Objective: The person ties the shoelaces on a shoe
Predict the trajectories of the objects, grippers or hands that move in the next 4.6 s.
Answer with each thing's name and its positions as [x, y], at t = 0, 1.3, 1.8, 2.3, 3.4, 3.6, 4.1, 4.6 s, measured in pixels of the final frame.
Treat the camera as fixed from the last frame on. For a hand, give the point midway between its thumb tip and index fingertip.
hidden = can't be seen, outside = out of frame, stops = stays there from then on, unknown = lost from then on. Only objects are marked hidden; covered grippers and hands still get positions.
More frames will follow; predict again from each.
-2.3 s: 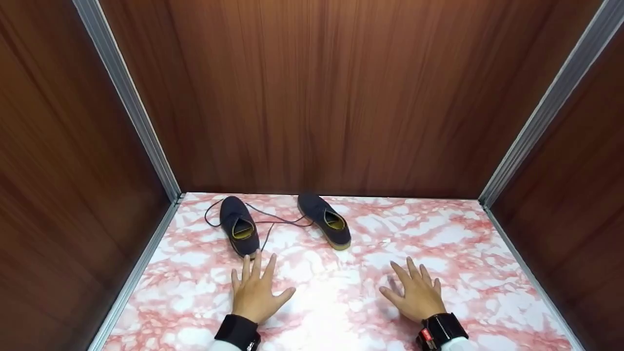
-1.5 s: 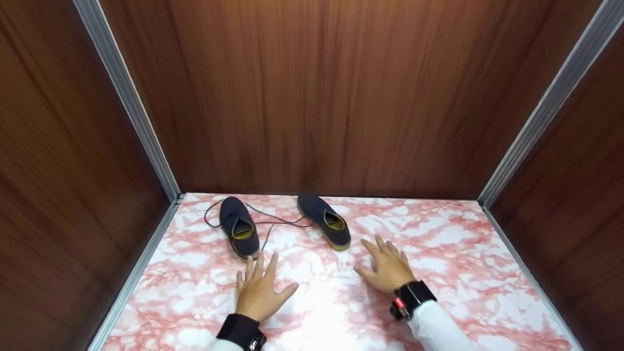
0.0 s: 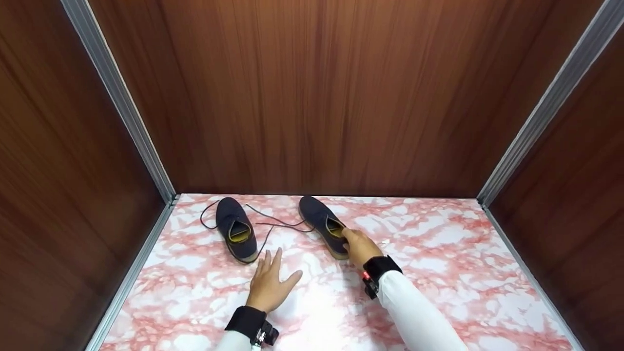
navy shoe with yellow lining: [326, 226] [328, 264] [324, 273] [329, 277] stops
dark shoelace: [304, 225] [308, 254] [307, 261] [311, 265] [322, 264] [321, 264] [321, 264] [329, 264]
left hand: [295, 256] [313, 266] [321, 269] [325, 275] stops
right hand: [348, 237] [340, 283] [336, 300] [339, 310] [336, 257] [337, 256] [335, 257] [339, 240]

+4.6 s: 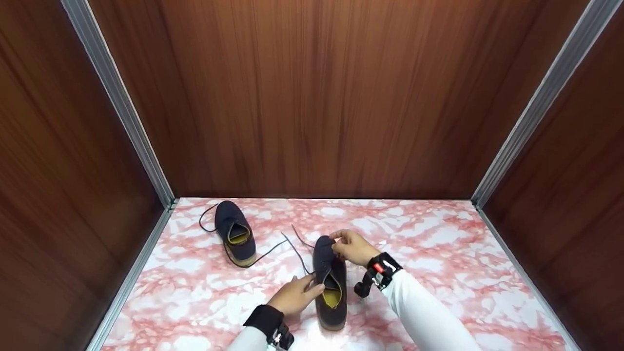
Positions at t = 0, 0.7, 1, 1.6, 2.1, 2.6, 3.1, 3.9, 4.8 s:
dark shoelace: [327, 263] [334, 266] [334, 265] [332, 267] [343, 262] [344, 259] [344, 251] stops
left hand: [325, 276] [319, 257] [322, 249] [307, 229] [339, 224] [341, 242] [342, 247] [345, 247] [343, 241]
right hand: [337, 240] [358, 240] [367, 243] [381, 221] [390, 216] [385, 214] [365, 206] [349, 203] [349, 258]

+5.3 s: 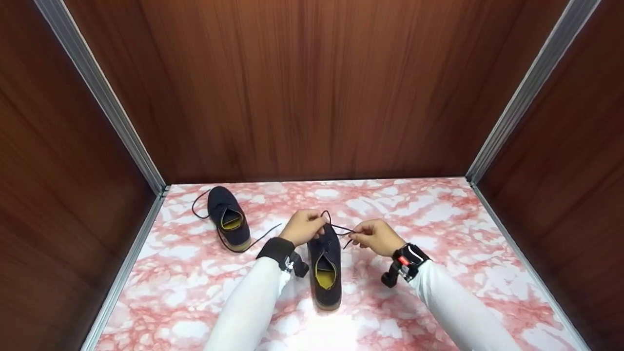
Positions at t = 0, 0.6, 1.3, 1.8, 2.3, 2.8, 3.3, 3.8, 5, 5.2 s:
dark shoelace: [333, 229] [334, 231] [329, 232] [325, 235] [324, 238] [325, 238] [325, 239] [324, 241] stops
left hand: [331, 220] [322, 223] [321, 224] [319, 225] [317, 228] [315, 231] [314, 234] [317, 241] [318, 247] [319, 247]
right hand: [355, 235] [366, 233] [345, 238] [330, 245] [329, 250] [341, 250] [343, 241] [338, 235] [330, 244] [331, 245]

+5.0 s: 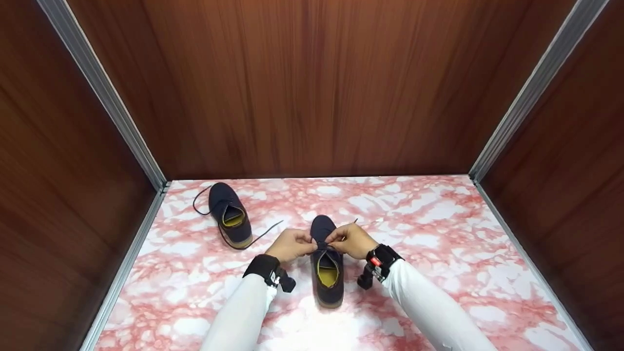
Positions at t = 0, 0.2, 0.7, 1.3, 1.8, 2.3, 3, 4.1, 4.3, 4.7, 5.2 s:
dark shoelace: [325, 242] [325, 242] [330, 237] [333, 234] [332, 234] [332, 231] [330, 235] [327, 248] stops
left hand: [320, 245] [321, 245] [322, 241] [322, 235] [322, 231] [321, 217] [312, 208] [294, 227] [296, 234] [298, 243] [297, 247]
right hand: [332, 242] [333, 242] [350, 217] [354, 212] [358, 211] [353, 212] [358, 207] [379, 218] [383, 222] [383, 229] [382, 235]

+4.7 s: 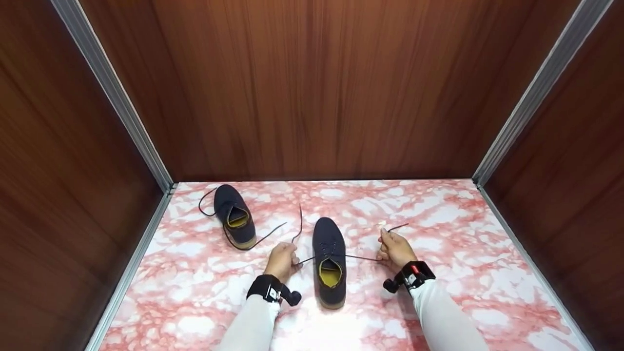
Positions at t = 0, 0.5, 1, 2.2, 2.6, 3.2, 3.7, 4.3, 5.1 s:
dark shoelace: [331, 253] [330, 254] [331, 254] [331, 252] [330, 251] [331, 247] [326, 245] [325, 245] [318, 251]
left hand: [301, 244] [300, 248] [304, 247] [307, 224] [313, 228] [319, 241] [318, 240] stops
right hand: [386, 232] [385, 237] [383, 241] [380, 240] [374, 234] [366, 212] [329, 196] [336, 229] [323, 261]

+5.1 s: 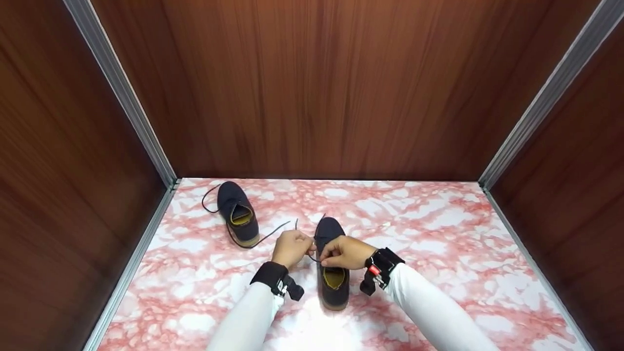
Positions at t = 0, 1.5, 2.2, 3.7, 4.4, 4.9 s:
dark shoelace: [322, 252] [325, 244] [325, 244] [326, 244] [330, 244] [334, 245]
left hand: [317, 239] [310, 235] [313, 244] [314, 241] [320, 232] [339, 248]
right hand: [327, 261] [341, 245] [341, 241] [349, 234] stops

